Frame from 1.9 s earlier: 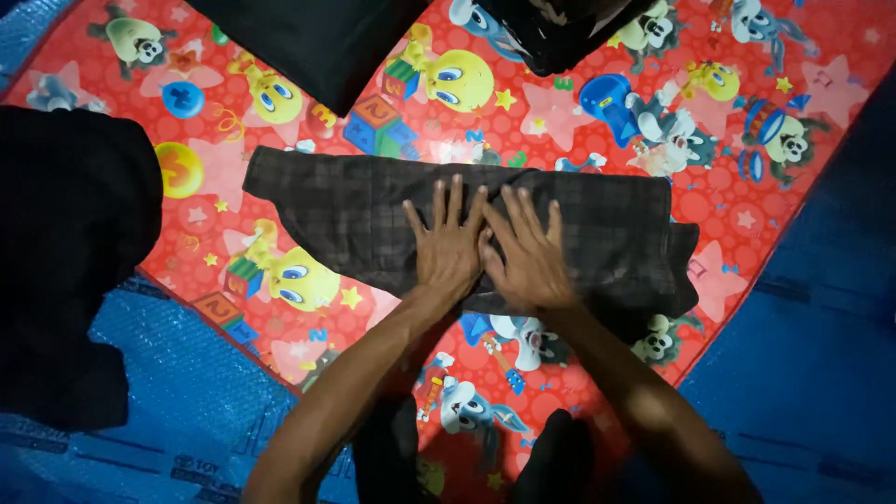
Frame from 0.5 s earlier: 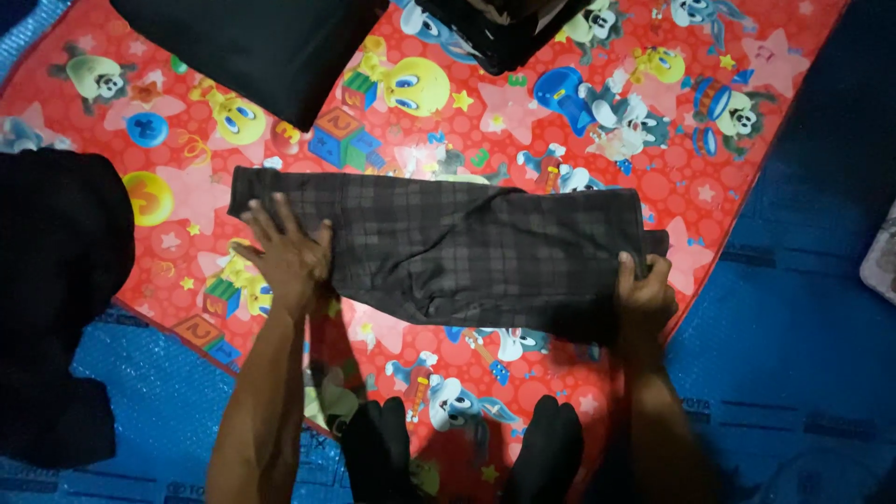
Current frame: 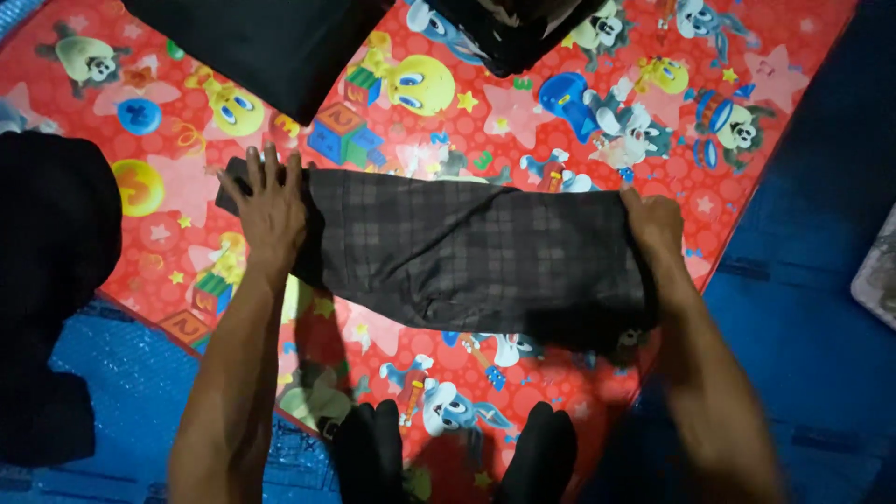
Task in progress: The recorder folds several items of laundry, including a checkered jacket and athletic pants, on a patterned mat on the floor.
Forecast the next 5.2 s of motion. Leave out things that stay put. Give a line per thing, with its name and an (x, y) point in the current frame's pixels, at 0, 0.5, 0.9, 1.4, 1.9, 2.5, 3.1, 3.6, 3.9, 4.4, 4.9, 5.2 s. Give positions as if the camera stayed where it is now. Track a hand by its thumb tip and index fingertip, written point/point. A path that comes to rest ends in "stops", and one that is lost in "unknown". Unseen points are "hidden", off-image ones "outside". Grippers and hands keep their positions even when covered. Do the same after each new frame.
dark checkered jacket: (448, 252) (456, 254) (447, 246) (453, 254) (454, 254) (457, 254) (458, 256) (464, 257) (495, 252) (447, 249) (375, 236) (366, 236)
left hand: (292, 183)/(287, 150) (277, 185)/(262, 176) (430, 254)/(405, 212) (347, 267)/(301, 225) (464, 285)/(452, 241) (459, 306)/(439, 252) (458, 305)/(437, 251) (465, 309)/(467, 274) (506, 316)/(494, 277) (471, 248)/(470, 232) (375, 245)/(412, 225) (422, 278)/(402, 235)
right hand: (625, 187)/(636, 217) (663, 196)/(665, 219) (483, 247)/(500, 206) (528, 271)/(548, 229) (476, 276)/(483, 231) (615, 267)/(674, 251) (607, 268)/(605, 264) (629, 263)/(631, 242) (660, 248)/(688, 208) (524, 228)/(586, 194) (401, 229)/(440, 199) (410, 212)/(447, 175)

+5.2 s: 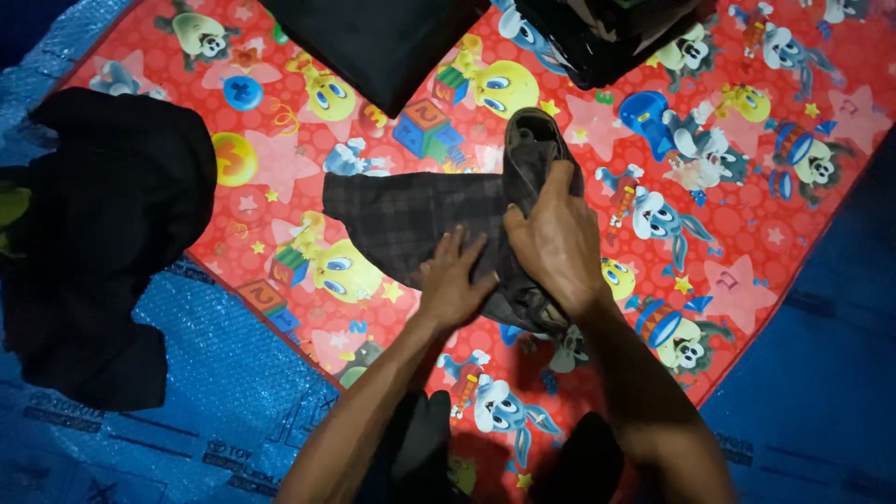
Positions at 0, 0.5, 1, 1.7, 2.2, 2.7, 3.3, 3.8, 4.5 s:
dark checkered jacket: (455, 227) (543, 239) (536, 235) (497, 236) (497, 230) (496, 233) (487, 229) (481, 235) (477, 228)
left hand: (495, 275)/(478, 232) (518, 276)/(499, 236) (628, 314)/(624, 249) (621, 324)/(604, 289) (535, 254)/(503, 217) (564, 256)/(553, 231) (516, 236)/(522, 239) (538, 240)/(516, 258) (567, 285)/(555, 236)
right hand: (513, 206)/(554, 175) (698, 213)/(749, 168) (690, 233)/(734, 201) (588, 217)/(584, 202) (580, 326)/(633, 242) (633, 273)/(640, 243) (533, 285)/(539, 251) (582, 262)/(568, 236) (549, 235)/(550, 203)

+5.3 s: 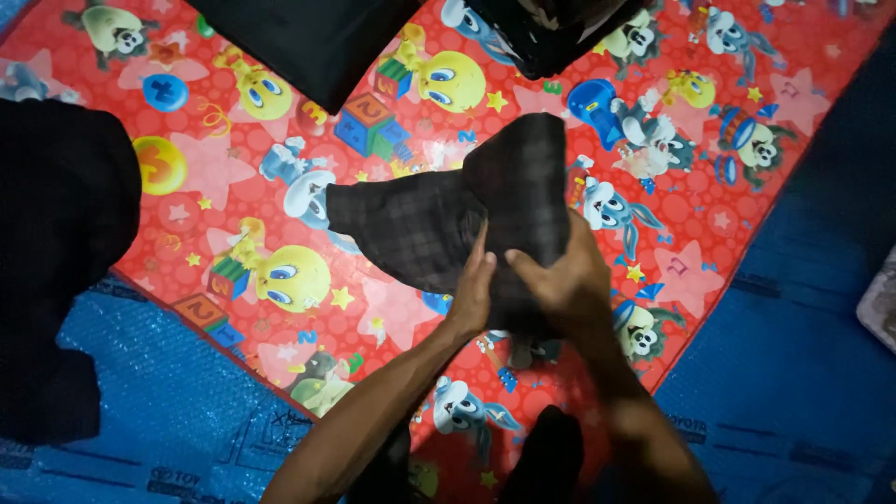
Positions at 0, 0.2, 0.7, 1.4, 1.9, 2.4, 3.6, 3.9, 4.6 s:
dark checkered jacket: (469, 224) (451, 215) (426, 224) (412, 230) (417, 227) (419, 232) (398, 245) (367, 227) (394, 251)
left hand: (492, 255)/(484, 219) (458, 252)/(467, 243) (354, 229)/(374, 238) (380, 219)/(362, 173) (420, 192)/(400, 153) (362, 203)/(327, 212) (330, 220)/(329, 223) (222, 224)/(328, 214) (344, 263)/(343, 247)
right hand: (514, 254)/(555, 207) (458, 260)/(515, 199) (382, 284)/(393, 216) (412, 268)/(421, 204) (418, 282)/(437, 223) (459, 225)/(463, 224) (422, 256)/(435, 216) (417, 284)/(404, 261) (474, 277)/(476, 272)

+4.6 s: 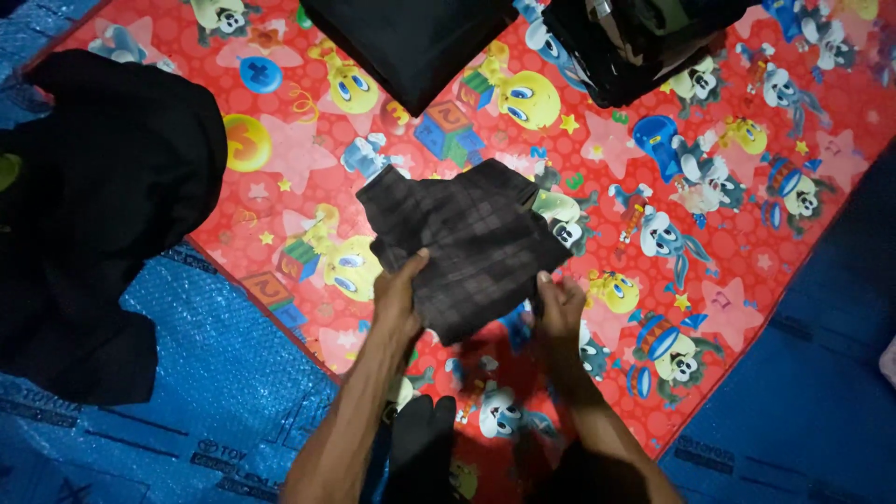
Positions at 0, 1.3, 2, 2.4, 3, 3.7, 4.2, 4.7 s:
dark checkered jacket: (469, 249) outside outside outside outside outside outside outside
folded black garment: (406, 39) (406, 39) (406, 39) (406, 39) (406, 39) (407, 61) (349, 0) (369, 6)
left hand: (426, 254)/(420, 240) outside outside outside outside (393, 114)/(340, 98) (412, 145)/(349, 112) (390, 160)/(353, 122)
right hand: (543, 283)/(540, 279) outside outside outside outside outside outside (500, 76)/(505, 62)

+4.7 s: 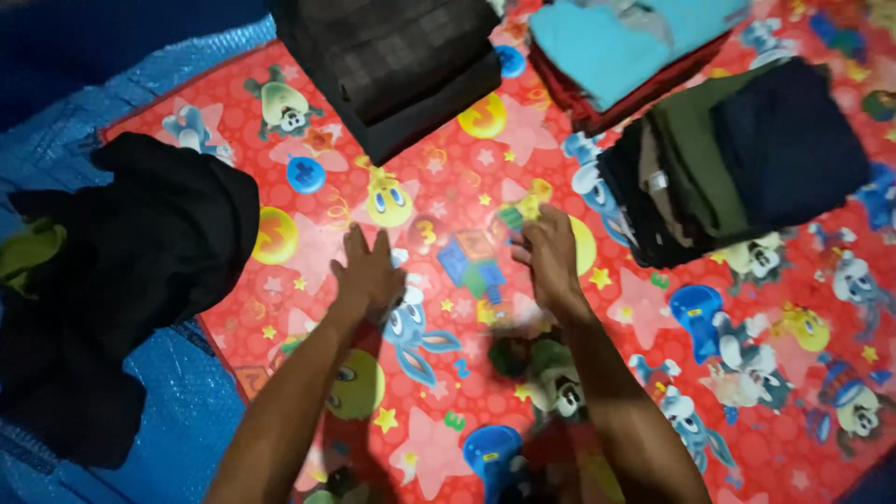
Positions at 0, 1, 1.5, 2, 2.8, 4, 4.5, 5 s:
stack of folded navy, green and black clothes: (735, 161) (735, 161) (735, 161) (735, 161) (735, 161) (705, 196) (557, 232) (404, 243)
left hand: (404, 274)/(378, 229) (419, 308)/(414, 275) (317, 248)/(293, 207) (272, 262)/(259, 226) (398, 220)/(389, 182) (611, 217)/(602, 190) (468, 245)/(499, 247) (352, 274)/(365, 275)
right hand: (528, 226)/(539, 207) (715, 266)/(719, 255) (536, 272)/(535, 262) (457, 243)/(458, 231) (878, 209)/(877, 211) (784, 182)/(759, 175) (648, 222)/(632, 214) (477, 229)/(467, 212)

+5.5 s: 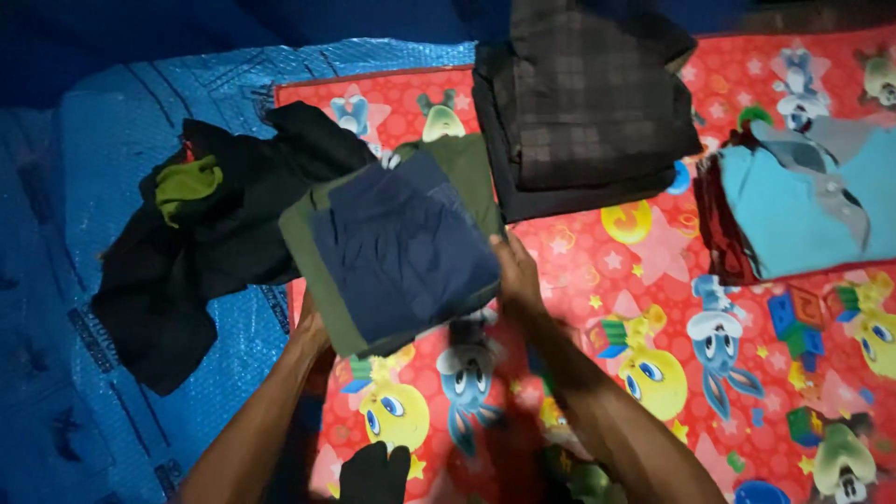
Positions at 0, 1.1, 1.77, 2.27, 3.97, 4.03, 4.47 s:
stack of folded navy, green and black clothes: (399, 249) (415, 109) stops
black athletic pants: (259, 189) (247, 168) (221, 157) (215, 357) outside outside (558, 493)
left hand: (340, 276)/(354, 272) (304, 204)/(280, 182) (107, 164)/(97, 155) (331, 458)/(347, 437) outside outside (464, 365)/(472, 338)
right hand: (500, 240)/(495, 231) (490, 207)/(488, 201) (568, 428)/(564, 416) outside/(456, 462) unknown

